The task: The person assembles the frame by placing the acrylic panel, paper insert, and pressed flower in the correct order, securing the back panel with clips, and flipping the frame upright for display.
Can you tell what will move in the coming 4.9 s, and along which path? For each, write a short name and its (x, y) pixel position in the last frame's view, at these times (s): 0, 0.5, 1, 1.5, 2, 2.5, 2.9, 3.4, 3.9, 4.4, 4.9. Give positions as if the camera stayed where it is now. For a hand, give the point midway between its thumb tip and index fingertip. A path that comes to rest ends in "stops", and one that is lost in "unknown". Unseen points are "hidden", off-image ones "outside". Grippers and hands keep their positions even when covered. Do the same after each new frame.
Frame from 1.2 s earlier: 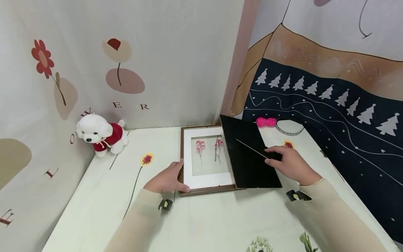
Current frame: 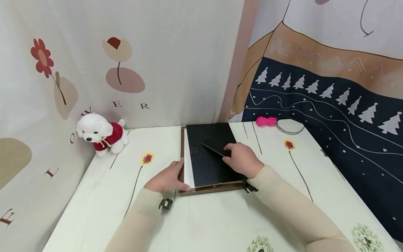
right hand: (219, 154) (217, 157) (231, 153) (231, 148) (229, 147) (226, 148) (226, 152) (225, 154) (220, 162) (214, 177) (216, 178)

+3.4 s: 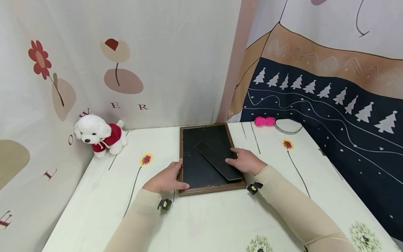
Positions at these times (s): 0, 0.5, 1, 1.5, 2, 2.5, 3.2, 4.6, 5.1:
right hand: (224, 155) (219, 162) (213, 177) (215, 178) (215, 179) (215, 179) (228, 173) stops

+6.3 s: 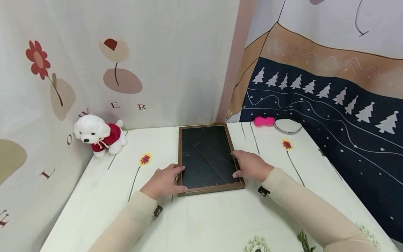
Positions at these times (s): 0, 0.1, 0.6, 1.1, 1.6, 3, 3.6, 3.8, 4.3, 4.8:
left hand: (180, 179) (180, 179) (180, 181) (182, 186) (179, 173) (178, 159) (178, 158) (178, 158) (177, 153) (178, 152)
right hand: (228, 165) (228, 165) (224, 160) (224, 162) (224, 154) (226, 148) stops

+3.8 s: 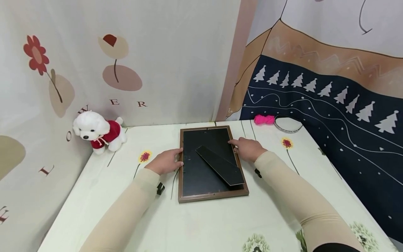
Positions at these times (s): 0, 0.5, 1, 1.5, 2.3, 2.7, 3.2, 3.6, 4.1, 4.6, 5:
right hand: (226, 146) (227, 145) (227, 146) (226, 146) (226, 146) (223, 141) (208, 132) (205, 133) stops

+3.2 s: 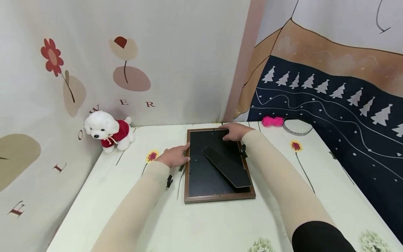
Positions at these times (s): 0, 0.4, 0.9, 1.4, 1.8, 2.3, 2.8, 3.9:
right hand: (215, 133) (212, 134) (211, 134) (211, 135) (211, 135) (212, 135) (222, 134) (228, 147)

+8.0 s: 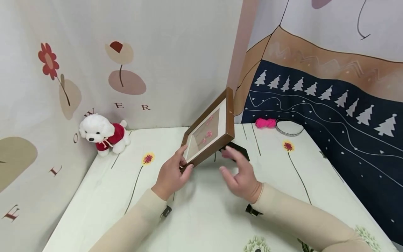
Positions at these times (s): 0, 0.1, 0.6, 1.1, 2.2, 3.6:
brown wooden picture frame with white mat and pressed flowers: (208, 130) (209, 130) (210, 133) (213, 137) (213, 141) hidden
left hand: (184, 157) (184, 157) (191, 166) (202, 169) (174, 147) unknown
right hand: (220, 154) (214, 159) (221, 154) (233, 142) (240, 131) unknown

